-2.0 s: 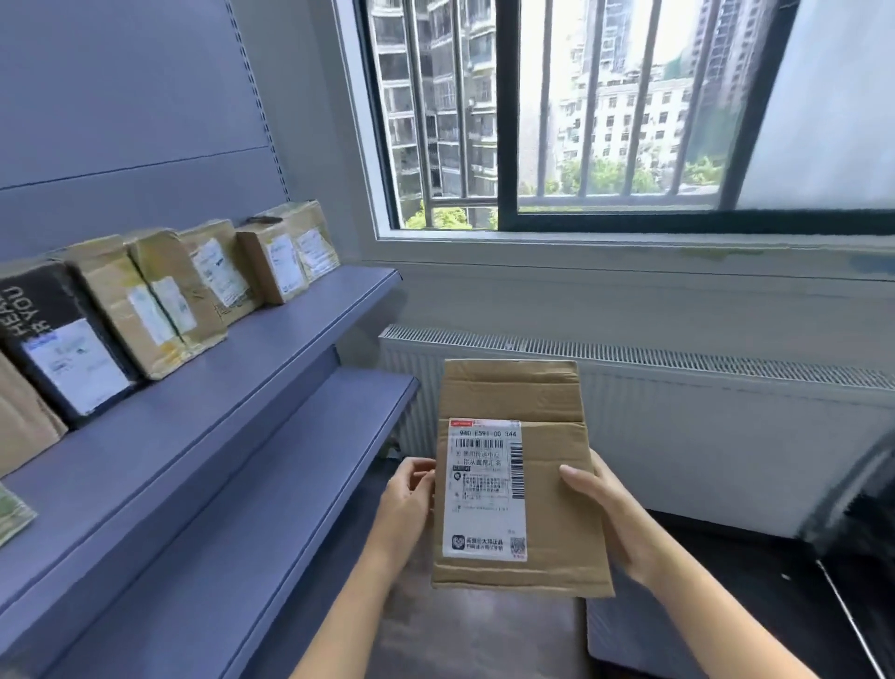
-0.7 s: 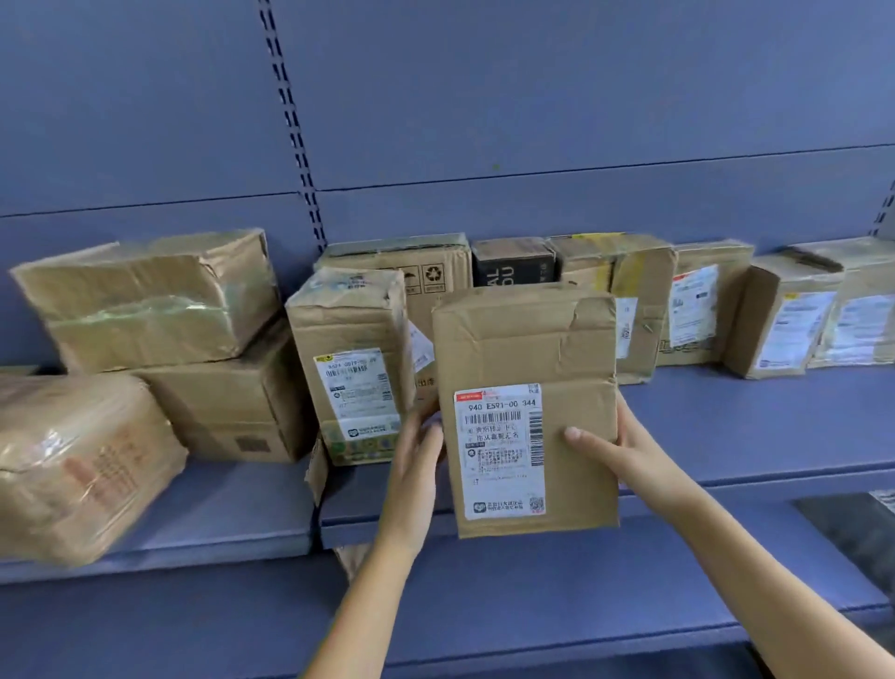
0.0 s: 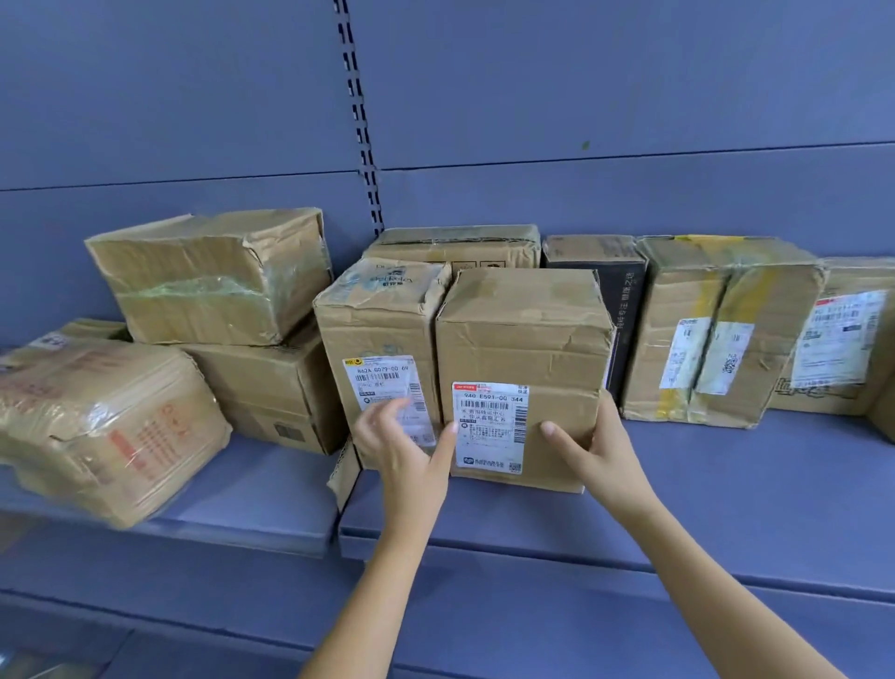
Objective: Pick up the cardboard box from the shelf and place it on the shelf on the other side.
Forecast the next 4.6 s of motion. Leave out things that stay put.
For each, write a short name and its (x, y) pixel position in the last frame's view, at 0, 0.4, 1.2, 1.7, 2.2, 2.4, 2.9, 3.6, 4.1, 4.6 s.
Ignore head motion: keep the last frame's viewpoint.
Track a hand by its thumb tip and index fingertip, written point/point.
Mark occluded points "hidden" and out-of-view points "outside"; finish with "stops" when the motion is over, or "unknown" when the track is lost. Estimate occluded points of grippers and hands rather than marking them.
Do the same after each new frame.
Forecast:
large brown box with red-marked shipping label: (526, 378) (522, 376) (502, 369) (512, 365) (512, 365) hidden hidden hidden hidden hidden
left hand: (457, 420)/(412, 399) (460, 415)/(409, 391) (450, 442)/(424, 403) (435, 482)/(391, 430) (156, 632)/(143, 586) outside outside outside outside/(17, 381) outside
right hand: (538, 420)/(557, 382) (541, 412)/(561, 365) (535, 418)/(589, 371) (487, 487)/(484, 459) (146, 614)/(148, 603) outside outside outside outside outside

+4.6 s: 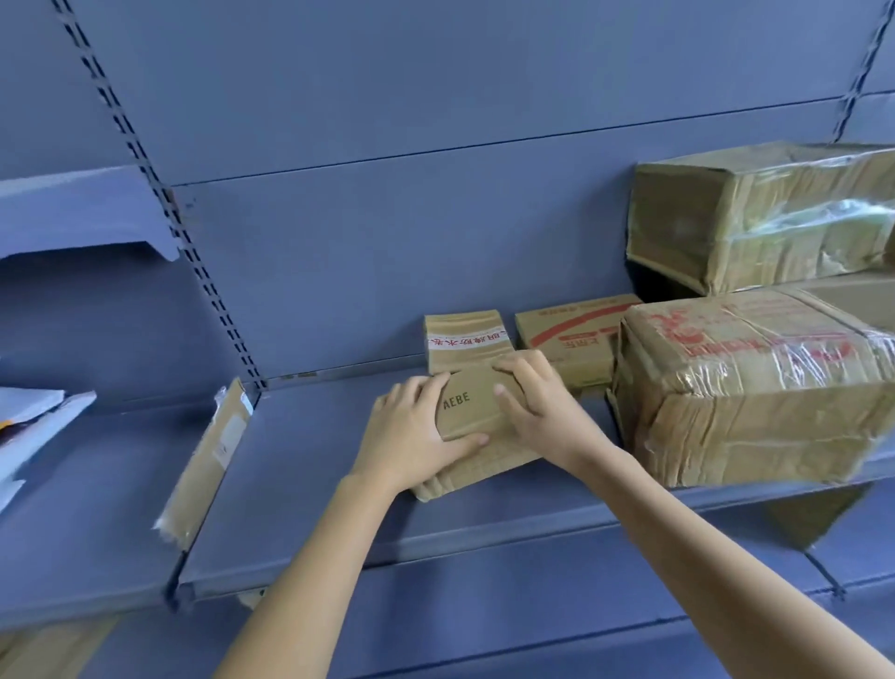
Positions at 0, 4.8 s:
small square box with red-lettered white tape: (467, 343) (486, 381)
right hand: (495, 387)/(492, 367) (494, 418)/(527, 342)

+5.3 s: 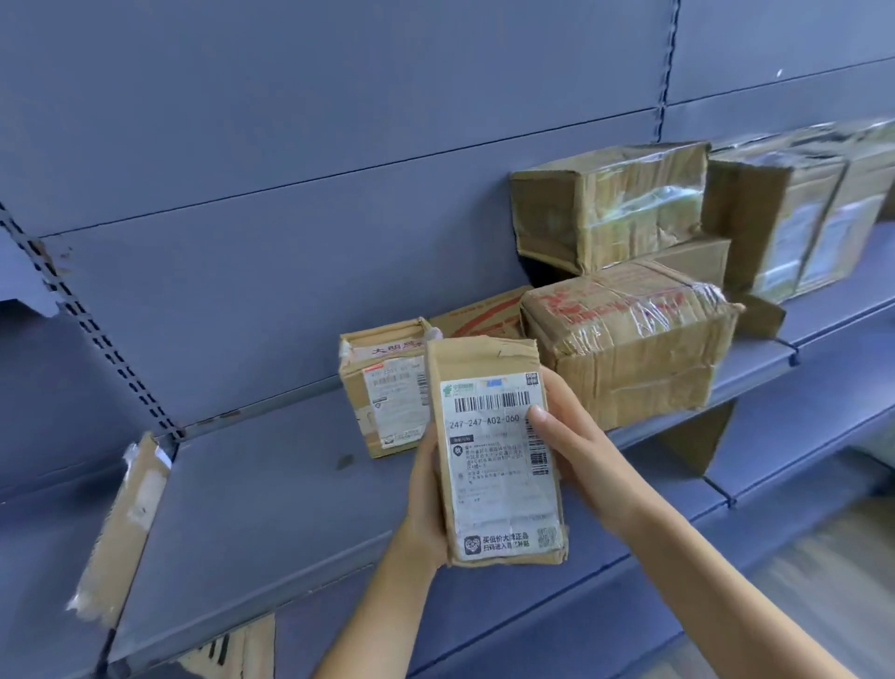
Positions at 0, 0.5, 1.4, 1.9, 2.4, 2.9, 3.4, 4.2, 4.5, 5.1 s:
narrow brown box with green-logo shipping label: hidden outside outside outside outside outside outside (864, 207) (842, 213) (844, 209)

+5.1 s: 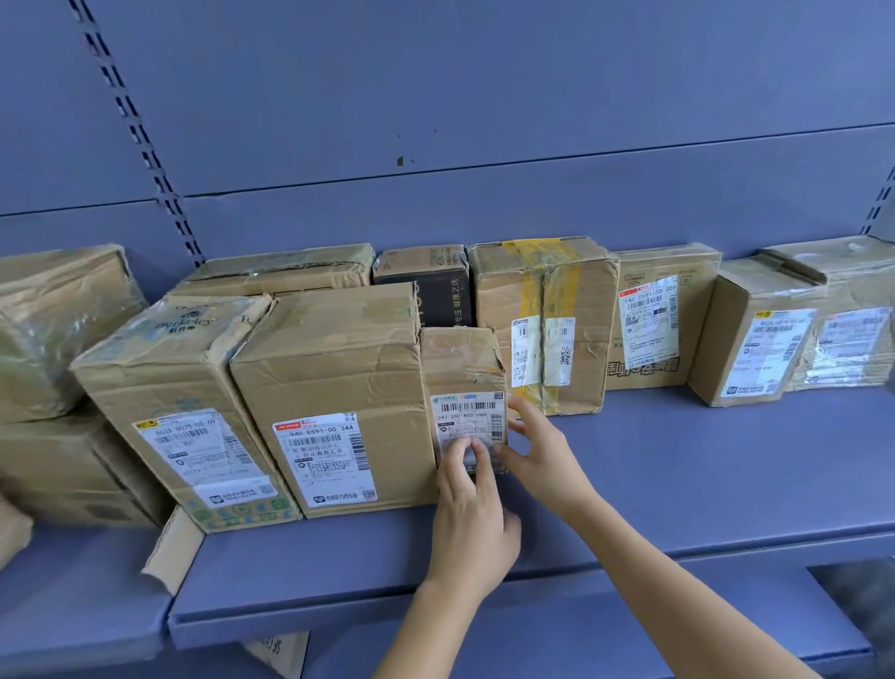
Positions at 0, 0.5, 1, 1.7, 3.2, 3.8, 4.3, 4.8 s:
narrow brown box with green-logo shipping label: (466, 396) (473, 419) stops
left hand: (501, 522)/(478, 452) (455, 519)/(469, 503) outside/(203, 673) outside outside outside outside outside
right hand: (490, 445)/(491, 395) (516, 471)/(505, 439) (226, 664)/(190, 676) outside outside outside outside outside

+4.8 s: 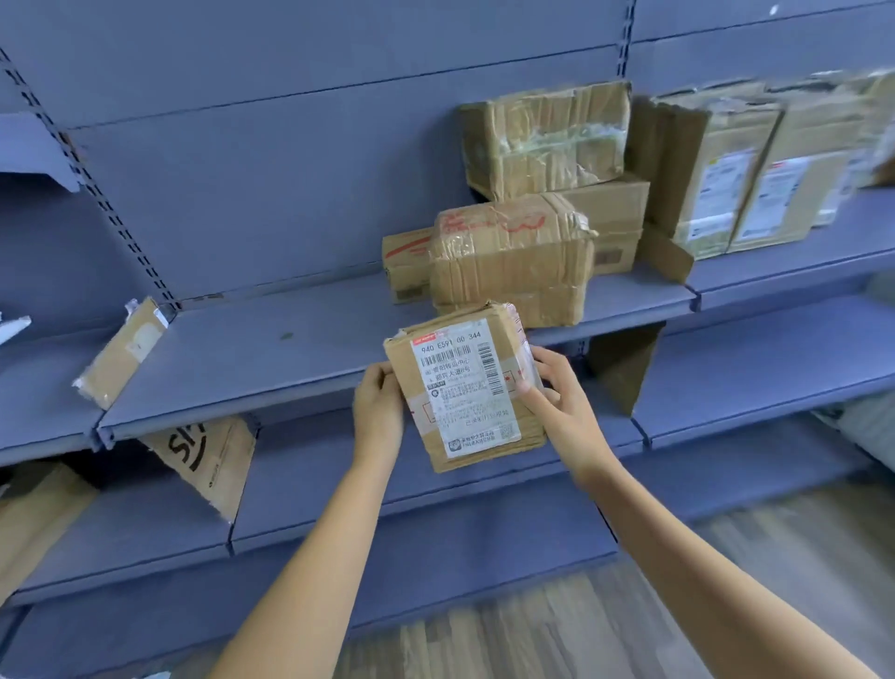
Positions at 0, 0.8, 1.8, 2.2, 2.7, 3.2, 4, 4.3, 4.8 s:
small square box with red-lettered white tape: (466, 385) outside outside outside outside outside outside (888, 166) (869, 167)
left hand: (400, 370)/(415, 374) (859, 440)/(877, 450) outside outside outside outside (889, 189)/(893, 207) (854, 190)/(869, 204) (841, 200)/(852, 214)
right hand: (513, 382)/(514, 349) outside outside outside outside outside outside outside (888, 189)/(874, 169)

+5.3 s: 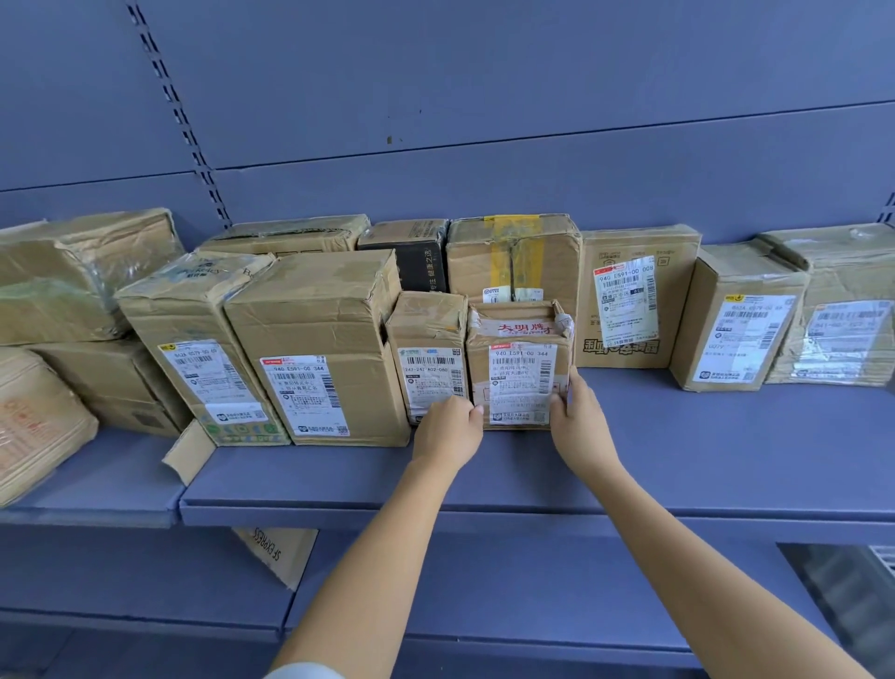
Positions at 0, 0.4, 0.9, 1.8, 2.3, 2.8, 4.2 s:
left hand: (474, 404)/(465, 434) (443, 435)/(451, 454) (272, 559)/(289, 563) outside outside outside outside
right hand: (555, 397)/(549, 382) (547, 433)/(559, 395) (311, 545)/(292, 535) outside outside outside outside

